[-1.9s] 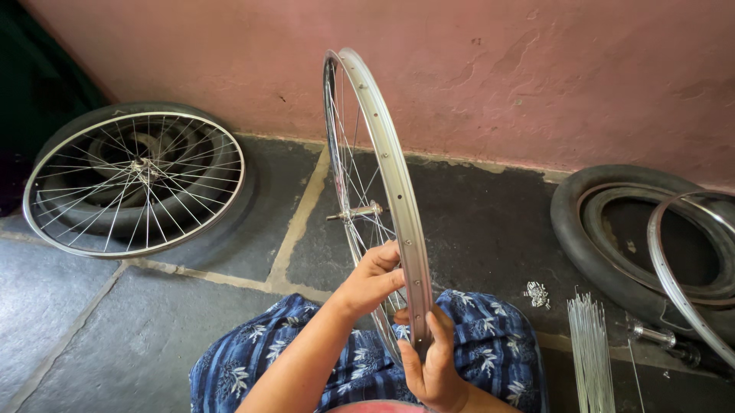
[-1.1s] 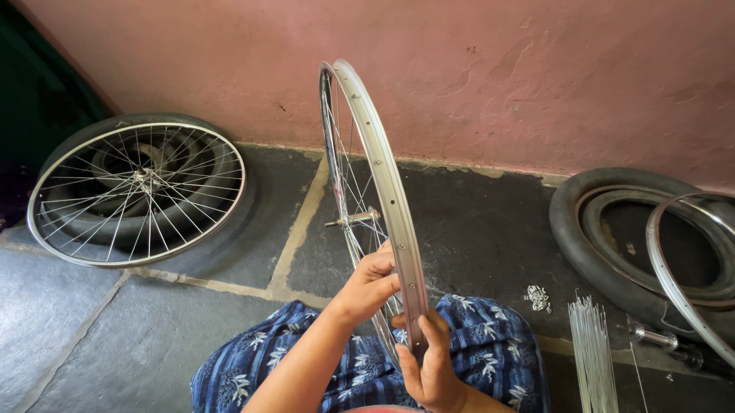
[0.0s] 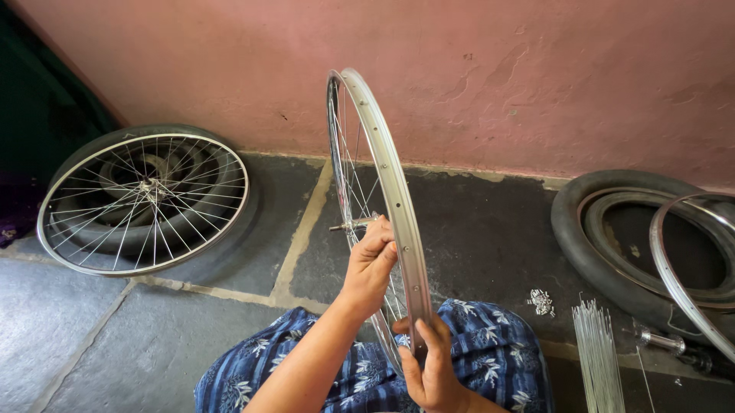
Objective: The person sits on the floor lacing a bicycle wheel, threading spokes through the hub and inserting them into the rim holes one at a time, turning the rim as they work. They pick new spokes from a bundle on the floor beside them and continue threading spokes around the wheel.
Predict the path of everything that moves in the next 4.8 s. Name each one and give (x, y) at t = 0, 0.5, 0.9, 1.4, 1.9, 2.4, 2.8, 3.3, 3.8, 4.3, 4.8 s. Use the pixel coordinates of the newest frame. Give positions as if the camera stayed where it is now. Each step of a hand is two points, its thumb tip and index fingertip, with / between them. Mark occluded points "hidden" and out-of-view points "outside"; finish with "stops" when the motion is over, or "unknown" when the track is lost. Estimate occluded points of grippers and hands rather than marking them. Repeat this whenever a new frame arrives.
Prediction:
partly laced silver bicycle wheel: (371, 223) (369, 223) (368, 222) (329, 219) (325, 221) (352, 219) (332, 216) (302, 211) (306, 213) (302, 220) (316, 220)
thin steel spoke: hidden hidden hidden hidden hidden hidden hidden hidden (621, 360) (394, 235) (401, 215)
left hand: (404, 245)/(408, 246) (402, 251)/(404, 247) (387, 244)/(396, 236) (332, 280)/(298, 224) (317, 273)/(290, 216) (321, 335)/(311, 283) (306, 344)/(276, 305) (239, 294)/(231, 252) (215, 322)/(214, 275) (200, 347)/(202, 303) (213, 336)/(216, 297)
right hand: (403, 348)/(418, 320) (402, 348)/(417, 320) (393, 346)/(409, 318) (324, 376)/(320, 347) (320, 386)/(303, 381) (323, 393)/(312, 373) (475, 341)/(468, 327) (599, 387)/(617, 400) (619, 388)/(622, 391) (425, 262)/(412, 250) (428, 248)/(420, 234)

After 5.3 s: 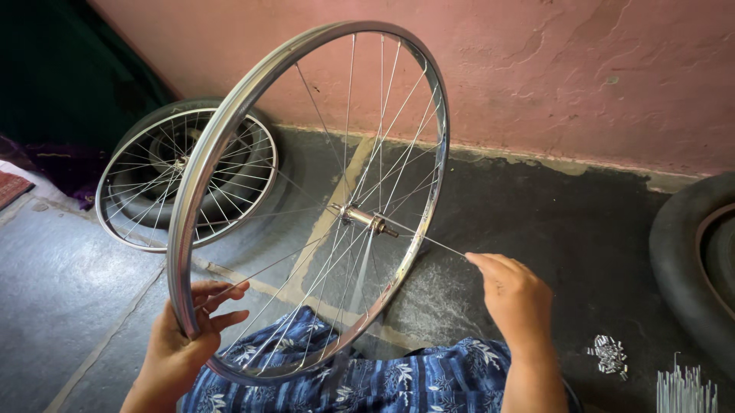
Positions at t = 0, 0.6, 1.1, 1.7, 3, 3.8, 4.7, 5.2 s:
partly laced silver bicycle wheel: (339, 213) (342, 214) (351, 213) (358, 204) (360, 215) (361, 216) (349, 216) (333, 226)
thin steel spoke: (434, 241) (438, 244) (415, 234) (384, 204) (317, 177) (353, 163) hidden hidden
left hand: (215, 327)/(221, 285) (218, 339)/(225, 286) (234, 334)/(241, 290) (291, 337)/(285, 290) (268, 145)/(269, 144) (348, 94)/(354, 86) (253, 205)/(278, 184) (273, 235)/(275, 170)
right hand: (482, 265)/(471, 252) (484, 264)/(473, 255) (446, 253)/(444, 244) (382, 220)/(394, 202) (378, 225)/(393, 213) (376, 225)/(392, 214) (376, 220)/(388, 210) (271, 189)/(271, 183)

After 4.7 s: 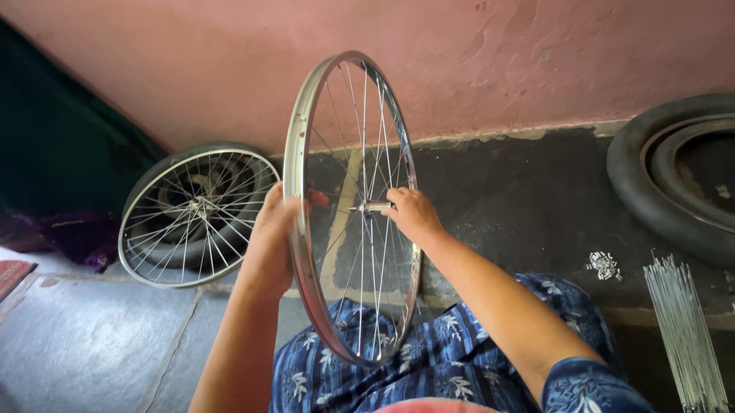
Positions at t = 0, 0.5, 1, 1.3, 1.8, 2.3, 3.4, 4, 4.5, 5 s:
partly laced silver bicycle wheel: (364, 208) (362, 207) (376, 204) (366, 204) (370, 204) (378, 202) (359, 196) (357, 202) (392, 204) (395, 206)
small metal spoke nipple: hidden hidden hidden hidden hidden hidden hidden (609, 296) (459, 367) (440, 366)
left hand: (295, 203)/(308, 186) (316, 224)/(306, 173) (336, 232)/(304, 176) (320, 233)/(293, 178) (327, 267)/(309, 216) (347, 321)/(348, 309) (282, 249)/(276, 237) (294, 265)/(292, 250) (431, 254)/(424, 240) (417, 244)/(425, 237)
right hand: (383, 213)/(391, 201) (313, 182)/(303, 186) (312, 210)/(329, 204) (339, 240)/(358, 218) (351, 286)/(344, 281) (383, 275)/(370, 248) (606, 279)/(616, 284) (612, 296)/(610, 289) (465, 363)/(468, 352) (443, 372)/(444, 360)

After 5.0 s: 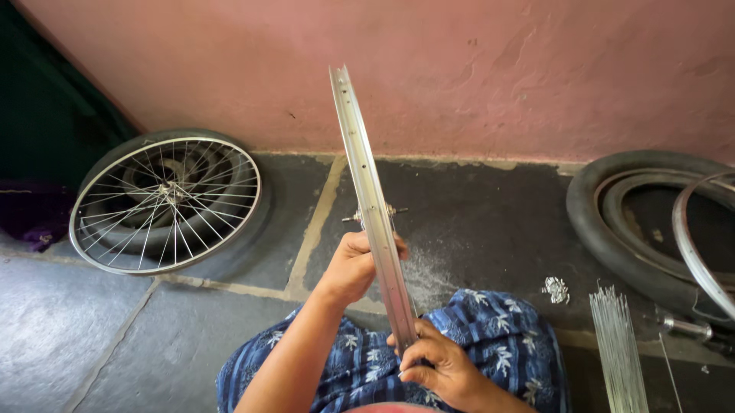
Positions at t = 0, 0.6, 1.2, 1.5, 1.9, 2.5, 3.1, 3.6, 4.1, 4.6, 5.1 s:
partly laced silver bicycle wheel: (374, 213) (380, 214) (397, 210) (398, 209) (392, 210) (385, 212) stops
small metal spoke nipple: (401, 374) (418, 370) (426, 247) (428, 244) (412, 242) (400, 240) (400, 243) (401, 250) (412, 251) (405, 253) (403, 255)
left hand: (391, 252)/(400, 246) (395, 246)/(400, 250) (418, 249)/(426, 247) (422, 250)/(428, 249) (416, 246)/(423, 245) (403, 243)/(410, 240) (406, 244)/(412, 240) (399, 242)/(406, 248) (407, 244)/(415, 247) (402, 244)/(412, 246) (402, 245)/(409, 250)
right hand: (403, 380)/(405, 368) (422, 368)/(425, 361) (434, 251)/(435, 240) (438, 253)/(432, 241) (421, 251)/(417, 236) (406, 254)/(403, 235) (404, 271)/(400, 246) (398, 305)/(402, 272) (398, 332)/(403, 324) (397, 333)/(398, 331) (396, 330)/(393, 330)

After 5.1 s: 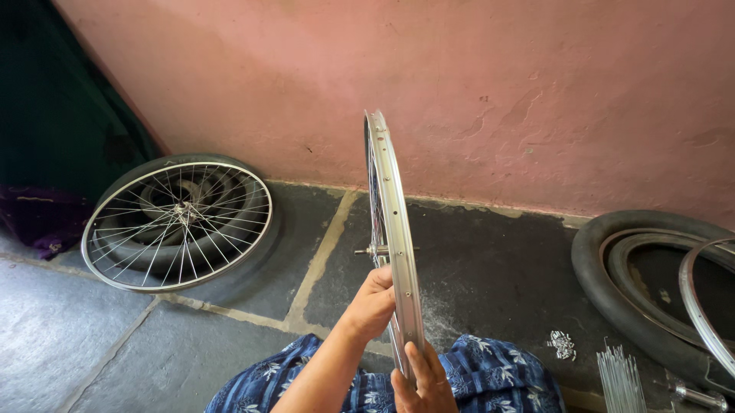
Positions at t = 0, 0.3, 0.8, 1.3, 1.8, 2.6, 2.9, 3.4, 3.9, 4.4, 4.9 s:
partly laced silver bicycle wheel: (390, 250) (388, 250) (394, 249) (407, 247) (397, 243) (395, 243) (392, 242) (393, 241) (393, 245) (372, 242) (382, 236)
small metal spoke nipple: (408, 295) (405, 295) (414, 299) (432, 296) (429, 300) (430, 303) (430, 265) (431, 279) (421, 291) hidden hidden
left hand: (408, 285)/(414, 290) (406, 283)/(413, 292) (415, 289)/(421, 294) (443, 303)/(405, 242) (444, 300)/(408, 242) (445, 303)/(410, 245) (468, 307)/(423, 250) (466, 322)/(427, 263) (450, 325)/(415, 272) (325, 306)/(328, 255) (328, 350)/(316, 320)
right hand: (395, 374)/(393, 372) (394, 373)/(391, 370) (398, 383)/(403, 377) (411, 387)/(433, 372) (419, 392)/(436, 372) (463, 292)/(460, 283) (439, 277)/(436, 264) (437, 283)/(434, 275) (430, 299)/(425, 289) (530, 354)/(539, 334) outside

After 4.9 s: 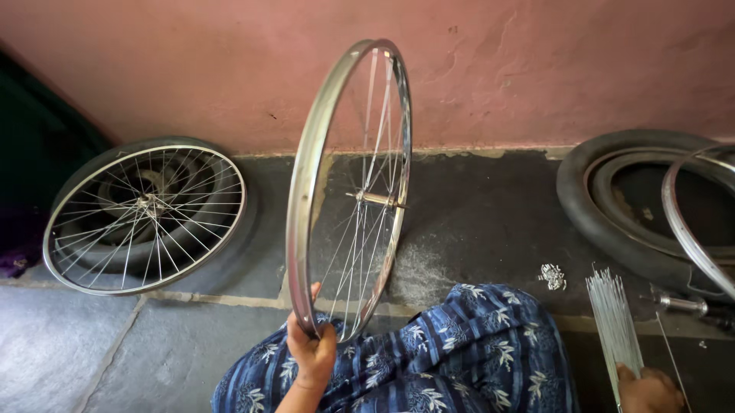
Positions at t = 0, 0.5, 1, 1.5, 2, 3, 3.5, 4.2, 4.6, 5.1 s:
partly laced silver bicycle wheel: (363, 197) (346, 203) (329, 206) (328, 208) (325, 213) (326, 214) (340, 210) (339, 213) (347, 212) (338, 213)
thin steel spoke: hidden hidden (542, 224) (445, 206) (438, 231) (416, 224) (385, 219) (356, 216) (316, 226) (288, 223)
left hand: (327, 319)/(309, 292) (299, 280)/(276, 214) (228, 292)/(221, 233) (222, 305)/(213, 239) (211, 320)/(199, 254) (219, 325)/(205, 258) (257, 322)/(245, 255) (300, 233)/(307, 228) (268, 231)/(273, 228) (260, 217)/(251, 217)
right hand: (611, 356)/(640, 361) (643, 364)/(643, 374) (558, 288)/(551, 271) (498, 206)/(470, 211) (488, 222)/(461, 234) (444, 224)/(436, 223) (410, 215)/(404, 217) (359, 217)/(377, 197) (364, 216)/(386, 195) (358, 217)/(366, 202)

